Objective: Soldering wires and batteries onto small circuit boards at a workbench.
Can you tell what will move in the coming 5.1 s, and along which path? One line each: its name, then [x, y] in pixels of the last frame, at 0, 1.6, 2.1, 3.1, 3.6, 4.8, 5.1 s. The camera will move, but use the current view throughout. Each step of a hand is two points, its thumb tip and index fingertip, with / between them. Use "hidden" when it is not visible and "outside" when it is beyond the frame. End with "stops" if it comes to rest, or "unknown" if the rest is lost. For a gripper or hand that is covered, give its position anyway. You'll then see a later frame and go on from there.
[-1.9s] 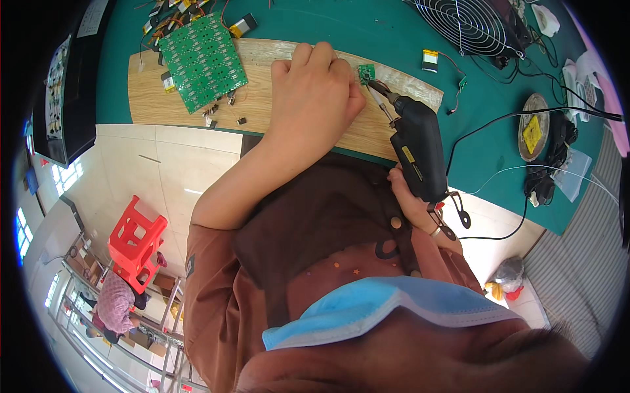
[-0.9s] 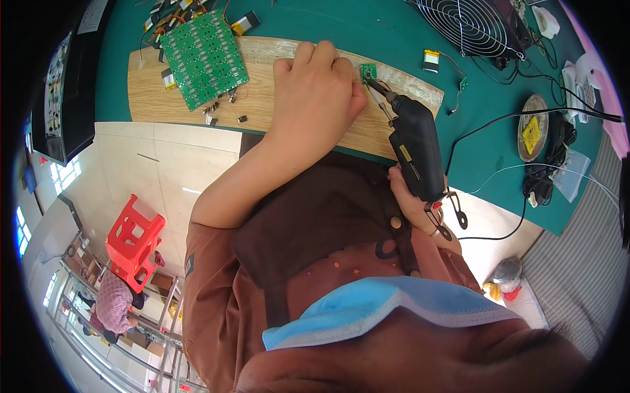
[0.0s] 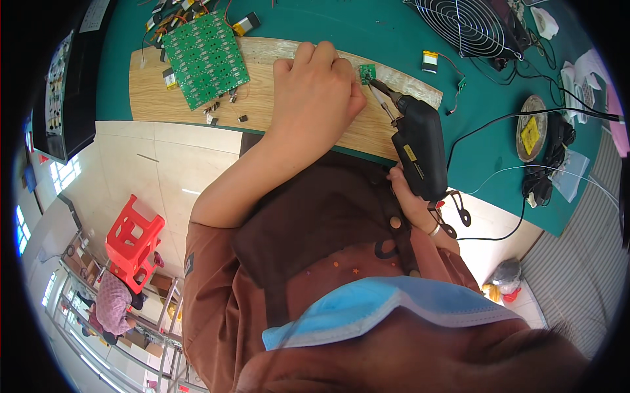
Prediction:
black soldering gun: [420, 141] [476, 144] [478, 133] [478, 133] [473, 127] [487, 170] [485, 165]
left hand: [350, 90]/[340, 85] [350, 70]/[348, 58] unknown
right hand: [386, 175]/[394, 168] [435, 163]/[437, 138] [449, 149]/[446, 124] [451, 156]/[449, 132] [447, 149]/[444, 128] [453, 179]/[457, 143] [450, 177]/[452, 140]

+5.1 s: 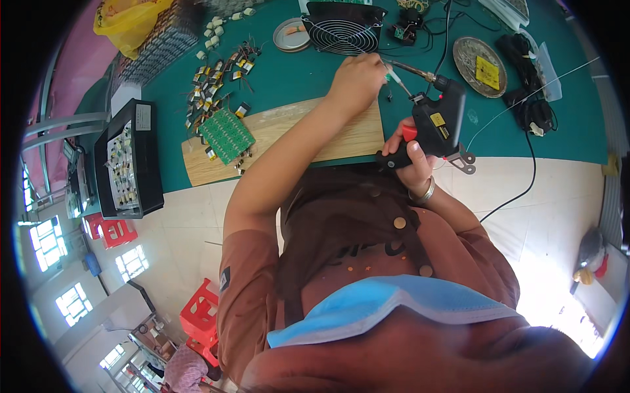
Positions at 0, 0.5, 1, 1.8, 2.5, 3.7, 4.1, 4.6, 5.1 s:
black soldering gun: [439, 120] [435, 118] [434, 115] [433, 113] [424, 121] [406, 122] [403, 116] [401, 116] [410, 112]
small circuit board with wired battery: [385, 80] [324, 110] [309, 119] [313, 116] [308, 112] stops
small white motor with wires: hidden hidden hidden hidden hidden hidden [236, 20] [223, 22] [296, 148]
left hand: [380, 77]/[382, 70] [317, 111]/[324, 114] [302, 138]/[302, 142] [309, 119]/[305, 117] [281, 85]/[281, 79] [236, 22]/[242, 15] [232, 28]/[239, 17] [230, 28]/[223, 17] [301, 149]/[291, 138]
right hand: [413, 146]/[404, 120] [409, 147]/[400, 121] [407, 143]/[400, 120] [406, 143]/[399, 121] [400, 151]/[396, 131] [384, 154]/[380, 137] [385, 150]/[380, 134] [385, 148]/[381, 132] [392, 145]/[387, 126]

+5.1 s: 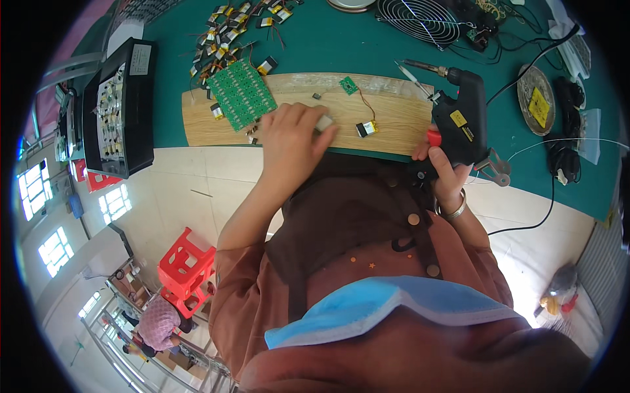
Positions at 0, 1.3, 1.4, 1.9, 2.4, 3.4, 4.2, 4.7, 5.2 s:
black soldering gun: [461, 120] [436, 123] [436, 122] [443, 122] [430, 139] [416, 135] stops
left hand: [329, 125]/[319, 111] [330, 113]/[330, 107] [331, 112]/[332, 105] [336, 112]/[337, 105] [343, 109]/[339, 106] [342, 107]/[339, 101] stops
right hand: [432, 149]/[431, 126] [410, 156]/[411, 137] [410, 156]/[411, 137] [416, 158]/[416, 139] [407, 175]/[412, 153] [403, 170]/[406, 145] stops

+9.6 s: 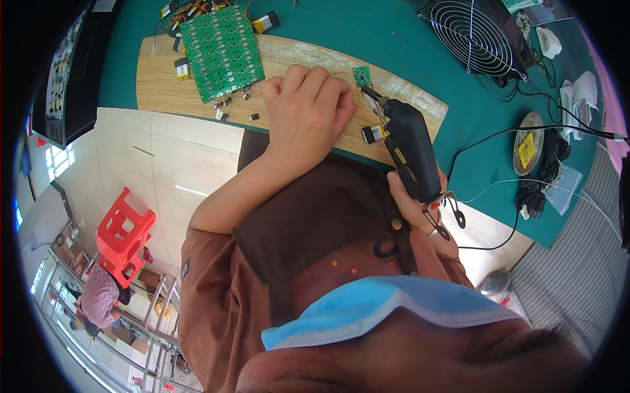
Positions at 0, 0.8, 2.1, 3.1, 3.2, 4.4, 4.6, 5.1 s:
black soldering gun: [411, 148] [413, 146] [415, 145] [425, 145] [425, 144] [523, 211] [521, 212] [517, 209]
left hand: [343, 93]/[341, 93] [343, 92]/[341, 92] [341, 92]/[338, 89] [341, 93]/[338, 92] [341, 93]/[338, 91] [468, 125]/[498, 124] [491, 118]/[518, 127] [492, 136]/[514, 138]
right hand: [390, 181]/[398, 158] [389, 179]/[399, 153] [390, 178]/[401, 150] [391, 176]/[397, 165] [392, 175]/[398, 164] [508, 212]/[507, 201] [505, 213]/[505, 203] [502, 211]/[501, 200]

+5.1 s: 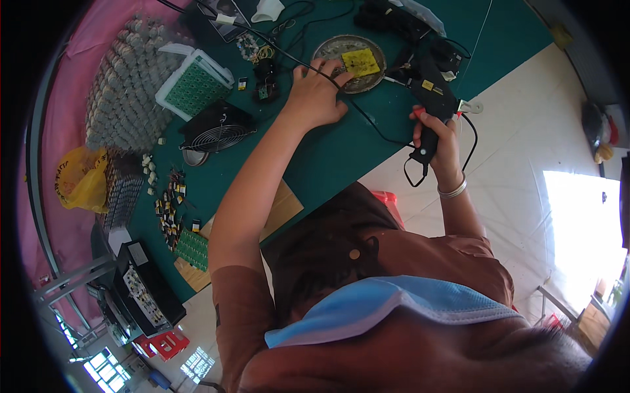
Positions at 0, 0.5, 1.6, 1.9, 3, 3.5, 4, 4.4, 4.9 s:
black soldering gun: [432, 89] [436, 91] [420, 74] [435, 74] [299, 143] [309, 134] [296, 138] [290, 140] [290, 139]
small circuit board with wired battery: hidden hidden hidden hidden [241, 202] [231, 213] [219, 230] [192, 264] [150, 314]
small white motor with wires: hidden hidden hidden hidden [240, 231] hidden hidden hidden [167, 311]
left hand: [338, 104]/[348, 75] [349, 99]/[350, 76] [350, 98]/[348, 78] [352, 97]/[352, 75] [232, 203]/[231, 200] [223, 220]/[221, 218] [211, 238]/[212, 235] [186, 269]/[188, 268] [147, 317]/[148, 313]
right hand: [423, 114]/[415, 109] [427, 119]/[419, 112] [411, 104]/[409, 101] [428, 105]/[419, 100] [307, 180]/[295, 171] [316, 160]/[303, 151] [310, 165]/[298, 157] [301, 167]/[290, 158] [301, 164]/[290, 155]

